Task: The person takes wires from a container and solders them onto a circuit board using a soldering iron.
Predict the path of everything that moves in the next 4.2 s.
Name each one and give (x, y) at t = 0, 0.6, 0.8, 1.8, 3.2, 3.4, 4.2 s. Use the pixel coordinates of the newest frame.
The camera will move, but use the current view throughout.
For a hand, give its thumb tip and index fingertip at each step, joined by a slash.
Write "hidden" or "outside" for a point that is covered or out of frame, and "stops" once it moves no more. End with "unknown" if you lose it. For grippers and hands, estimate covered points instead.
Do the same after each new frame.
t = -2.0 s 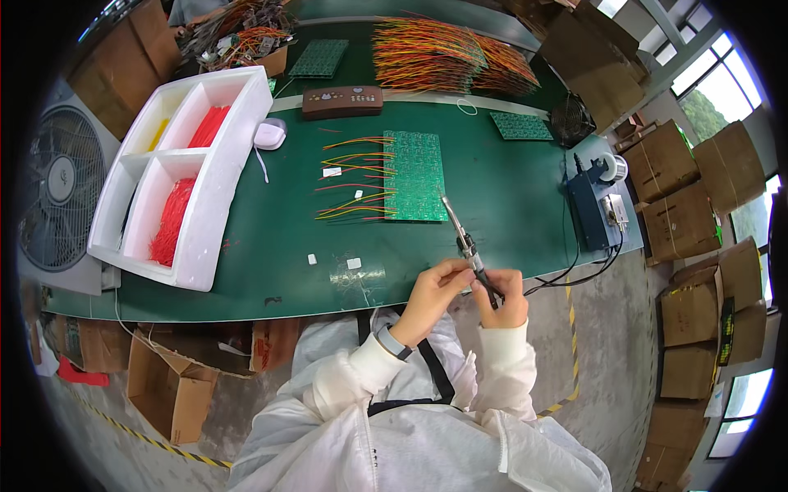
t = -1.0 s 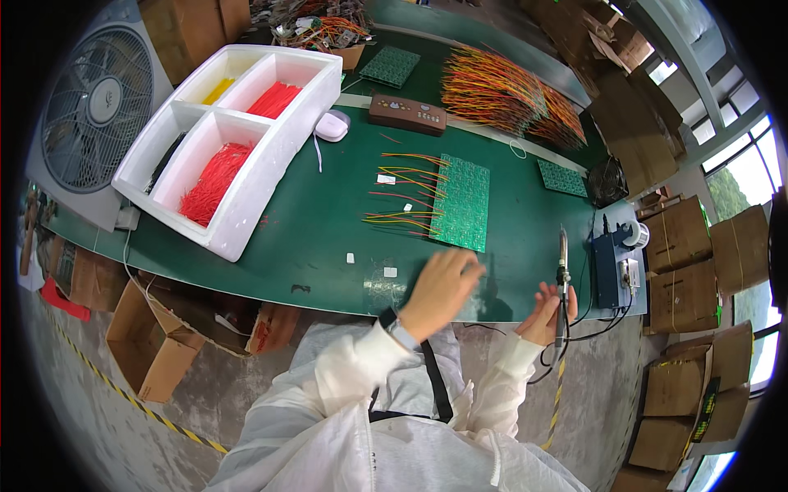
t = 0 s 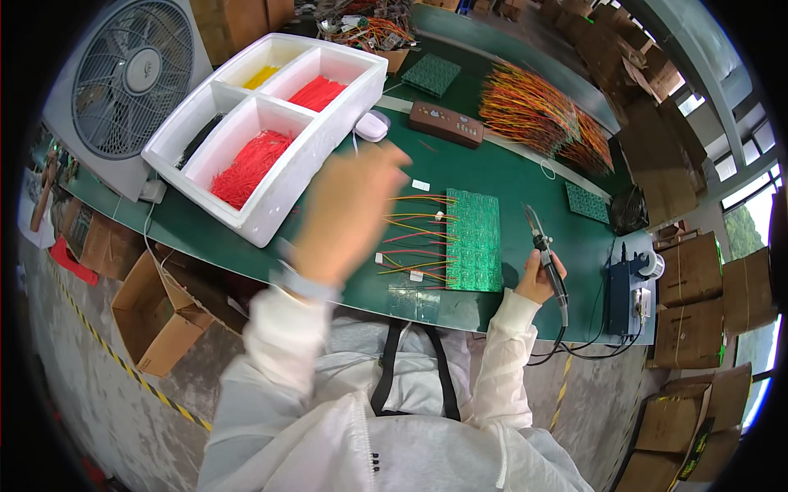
soldering iron: (545, 255) (541, 250) (541, 251) (543, 271) hidden hidden (524, 249)
short red wire: hidden hidden hidden (470, 199) (455, 217) stops
left hand: (393, 180)/(396, 166) (280, 147)/(278, 144) (276, 143)/(273, 142) (468, 197)/(468, 193) (461, 218)/(460, 214) stops

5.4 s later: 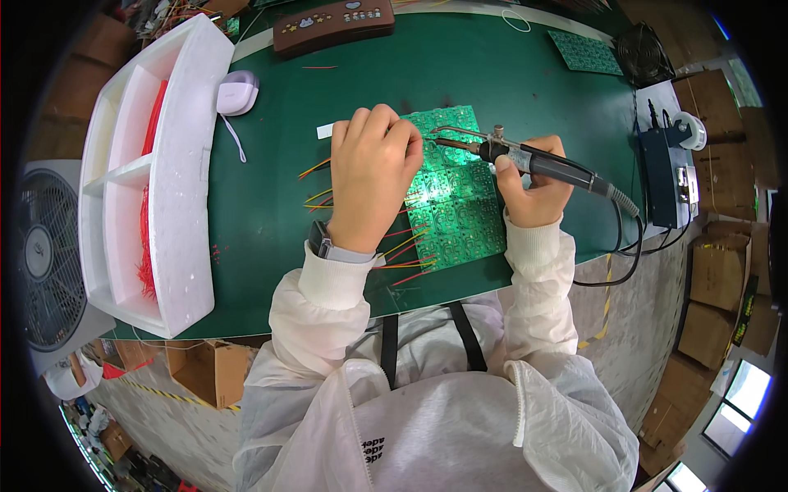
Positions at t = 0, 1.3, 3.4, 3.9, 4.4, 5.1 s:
soldering iron: (520, 156) (544, 155) (535, 158) (534, 160) (534, 162) (535, 178)
short red wire: hidden hidden (139, 208) hidden hidden (397, 165)
left hand: (411, 142)/(409, 142) (142, 255)/(134, 238) (147, 208)/(149, 201) (174, 222)/(172, 203) (227, 200)/(227, 196) (402, 164)/(403, 155)
right hand: (496, 157)/(518, 157) (525, 154)/(544, 140) (521, 162)/(538, 147) (521, 163)/(538, 147) (519, 166)/(537, 150) (516, 179)/(536, 165)

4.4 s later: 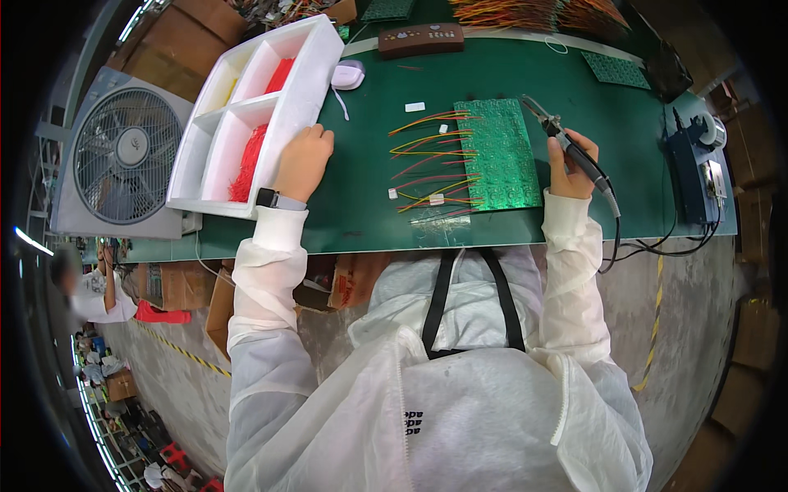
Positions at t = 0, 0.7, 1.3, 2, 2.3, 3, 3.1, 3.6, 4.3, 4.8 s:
soldering iron: (564, 140) (564, 150) (559, 163) (556, 167) (555, 167) (556, 158) (556, 156) (555, 156) (557, 161) (573, 149)
left hand: (324, 149)/(326, 146) (463, 130)/(464, 122) (476, 143)/(473, 136) (477, 146)/(474, 138) unknown
right hand: (551, 141)/(567, 132) (548, 148)/(565, 142) (543, 163)/(563, 158) (538, 164)/(563, 165) (537, 165)/(561, 166) (543, 157)/(558, 156) (543, 155)/(558, 154) (542, 155)/(556, 152) (541, 163)/(559, 156) (556, 152)/(573, 146)

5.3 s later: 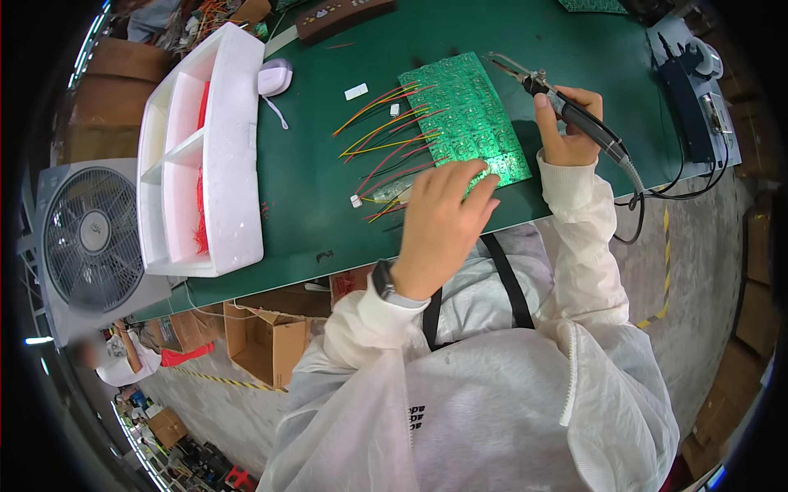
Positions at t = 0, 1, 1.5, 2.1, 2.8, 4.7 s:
soldering iron: (557, 102) (572, 93) (565, 93) (561, 94) (557, 103) (544, 130)
short red wire: hidden hidden hidden (194, 162) (430, 104) hidden
left hand: (481, 193)/(484, 175) (210, 170)/(209, 166) (196, 165)/(197, 162) (195, 160)/(194, 156) (426, 121)/(425, 113) unknown
right hand: (537, 98)/(558, 91) (553, 94)/(569, 80) (548, 94)/(564, 81) (543, 95)/(558, 82) (538, 104)/(555, 88) (523, 134)/(543, 122)

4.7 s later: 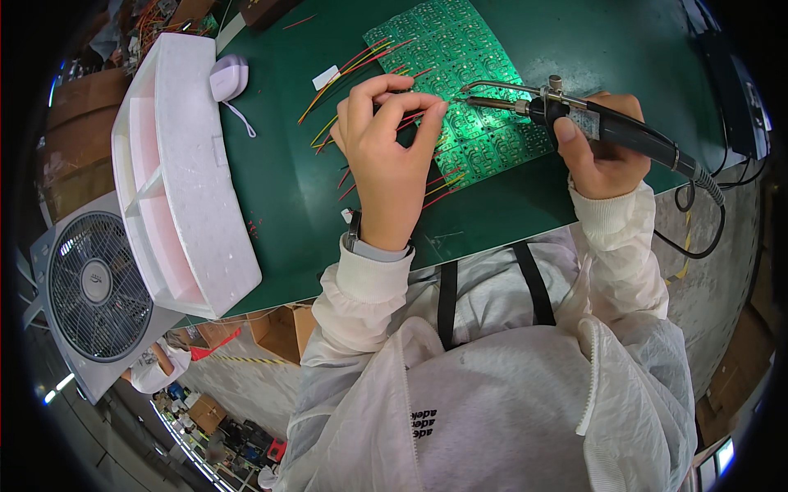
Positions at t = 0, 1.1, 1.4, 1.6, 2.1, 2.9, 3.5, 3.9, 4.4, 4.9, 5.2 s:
soldering iron: (581, 121) (581, 121) (580, 121) (581, 116) (578, 105) (577, 119) (574, 130) (574, 131) (574, 132) (581, 103) (564, 88)
right hand: (553, 125)/(579, 109) (553, 125)/(579, 108) (550, 125)/(578, 107) (553, 122)/(577, 103) (552, 109)/(570, 95) (550, 123)/(572, 103) (543, 136)/(568, 108) (542, 138)/(570, 109) (543, 139)/(570, 110) (545, 108)/(574, 86) (532, 91)/(561, 74)

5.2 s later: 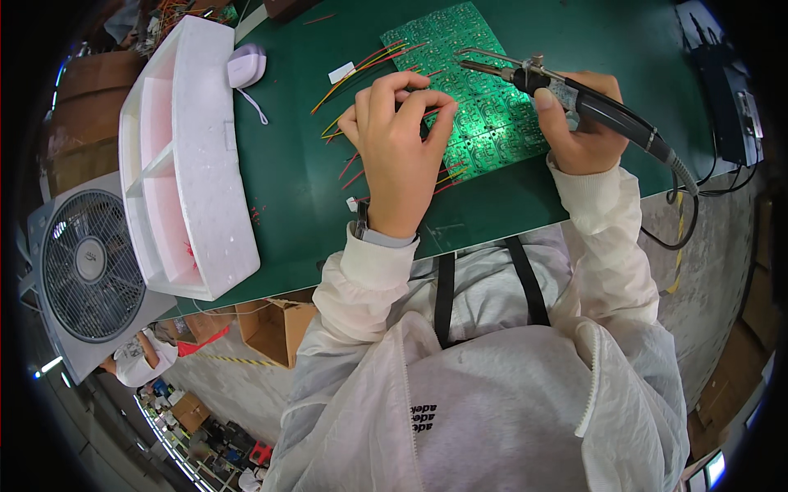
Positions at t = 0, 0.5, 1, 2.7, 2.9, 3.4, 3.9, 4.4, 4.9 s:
soldering iron: (561, 92) (554, 86) (548, 87) (567, 72) (567, 72) (569, 76) (573, 76) (573, 80) (559, 67)
green circuit board with wires: (465, 87) (465, 87) (465, 87) (465, 87) (465, 87) (465, 87) (473, 73) stops
short red wire: (435, 74) (424, 77) (429, 75) (417, 75) (417, 75) (417, 75) hidden hidden hidden
short red wire: hidden hidden hidden (185, 200) (183, 199) (196, 249) (491, 145) (312, 124) (309, 108)
left hand: (450, 109)/(442, 106) (407, 86)/(400, 79) (419, 85)/(411, 79) (185, 206)/(184, 202) (181, 208)/(181, 203) (194, 249)/(186, 244) (500, 150)/(494, 142) (310, 127)/(304, 125) (309, 121)/(307, 119)
right hand: (533, 94)/(559, 79) (531, 89)/(554, 80) (524, 92)/(548, 78) (545, 73)/(561, 57) (545, 72)/(561, 56) (548, 78)/(563, 62) (554, 77)/(570, 63) (553, 81)/(572, 65) (539, 64)/(554, 62)

